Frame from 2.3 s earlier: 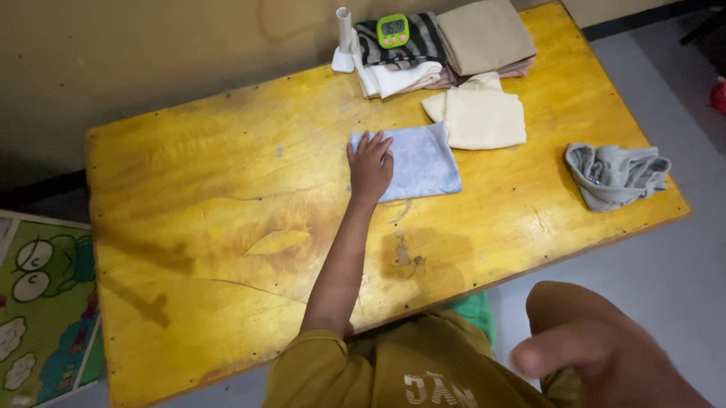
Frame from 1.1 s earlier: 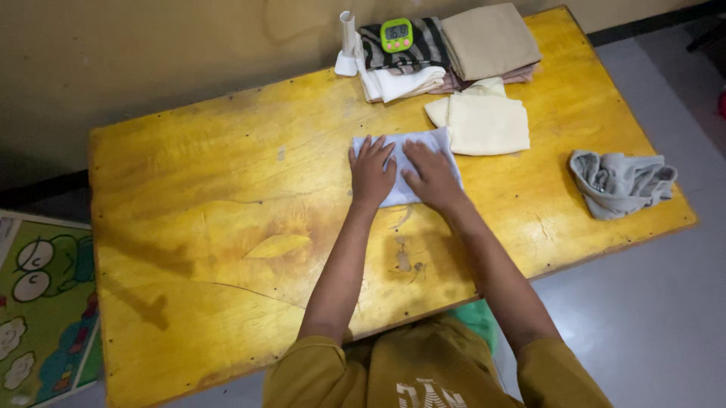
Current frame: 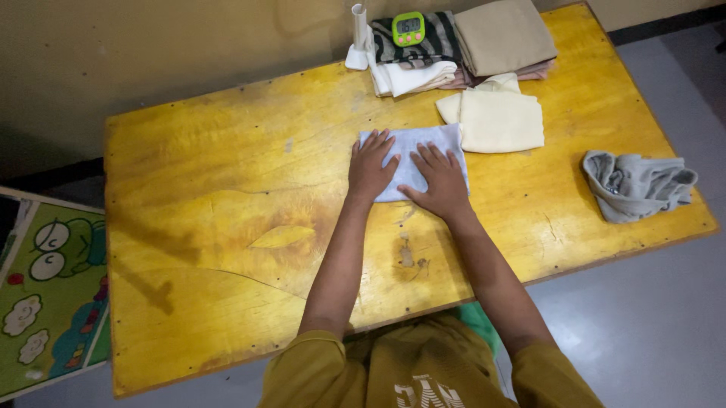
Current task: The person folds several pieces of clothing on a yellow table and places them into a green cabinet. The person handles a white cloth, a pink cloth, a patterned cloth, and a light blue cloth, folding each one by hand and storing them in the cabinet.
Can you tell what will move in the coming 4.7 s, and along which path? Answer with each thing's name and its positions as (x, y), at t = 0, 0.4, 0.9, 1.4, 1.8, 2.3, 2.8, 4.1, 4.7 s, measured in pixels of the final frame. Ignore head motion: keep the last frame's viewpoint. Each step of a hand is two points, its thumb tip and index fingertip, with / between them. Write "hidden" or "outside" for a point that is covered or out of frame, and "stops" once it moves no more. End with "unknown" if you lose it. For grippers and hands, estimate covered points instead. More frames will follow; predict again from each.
folded light blue cloth: (412, 163) (412, 163) (412, 163) (412, 163) (418, 153) (411, 158) (402, 181) (378, 199) (279, 283)
left hand: (398, 157)/(393, 138) (395, 157)/(394, 139) (393, 155)/(393, 138) (398, 153)/(395, 138) (415, 158)/(403, 133) (401, 169)/(388, 148) (391, 188)/(373, 171) (372, 212)/(355, 197) (284, 294)/(265, 289)
right hand: (403, 188)/(415, 154) (393, 201)/(408, 155) (409, 178)/(419, 151) (420, 169)/(437, 147) (428, 159)/(445, 135) (415, 176)/(420, 147) (412, 176)/(415, 147) (394, 198)/(390, 169) (296, 279)/(281, 253)

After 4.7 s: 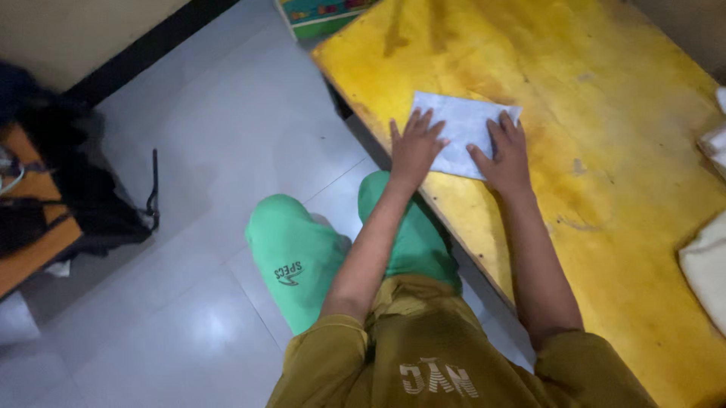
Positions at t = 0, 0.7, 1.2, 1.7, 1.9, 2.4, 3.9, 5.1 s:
folded light blue cloth: (462, 136) (404, 114) (410, 123) (408, 126) (404, 123) (316, 71) (305, 14) (290, 13)
left hand: (447, 145)/(443, 124) (374, 120)/(347, 93) (384, 126)/(369, 87) (387, 123)/(367, 86) (381, 118)/(377, 86) (286, 70)/(269, 35) (303, 20)/(304, 7) outside
right hand: (469, 151)/(489, 124) (446, 106)/(451, 92) (444, 131)/(453, 113) (426, 143)/(435, 124) (423, 139)/(447, 111) (353, 78)/(363, 57) (322, 47)/outside (317, 12)/(328, 1)

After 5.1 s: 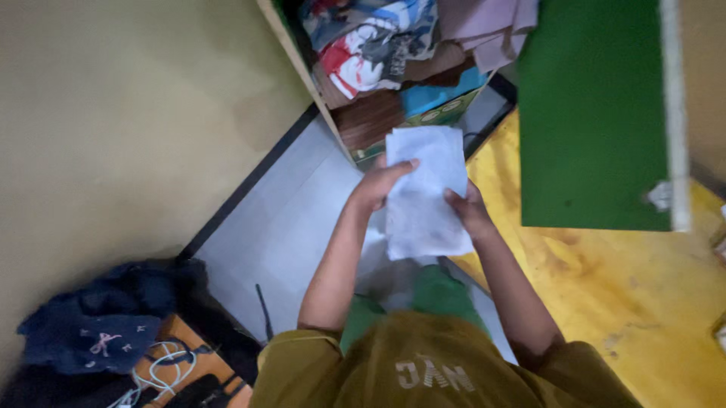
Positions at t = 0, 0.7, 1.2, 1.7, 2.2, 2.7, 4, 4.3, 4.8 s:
folded light blue cloth: (428, 190) (466, 163) (477, 136) (472, 122) (485, 35) (478, 2) (507, 3) stops
left hand: (416, 165)/(420, 148) (433, 166)/(423, 123) (444, 146)/(425, 91) (433, 125)/(421, 79) (454, 7)/outside (455, 28)/outside (422, 33)/outside (415, 32)/outside (410, 48)/(392, 28)
right hand: (448, 188)/(442, 171) (484, 164)/(505, 123) (500, 137)/(506, 101) (499, 126)/(513, 84) (531, 19)/outside (482, 33)/outside (447, 19)/outside (448, 12)/outside (439, 17)/outside

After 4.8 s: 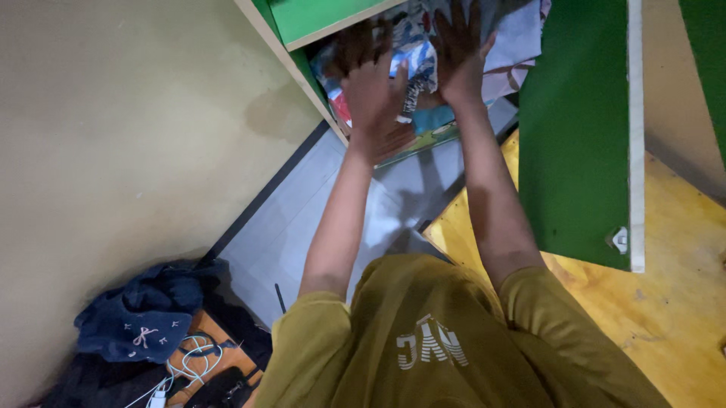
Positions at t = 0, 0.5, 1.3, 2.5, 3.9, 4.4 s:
left hand: (403, 70)/(389, 51) (406, 86)/(386, 61) (396, 82)/(372, 46) (400, 98)/(378, 53) (452, 231)/(449, 209) (575, 338)/(588, 319)
right hand: (436, 41)/(439, 17) (398, 55)/(396, 41) (385, 67)/(385, 57) (407, 77)/(428, 40) (566, 342)/(602, 335) (596, 363)/(621, 358)

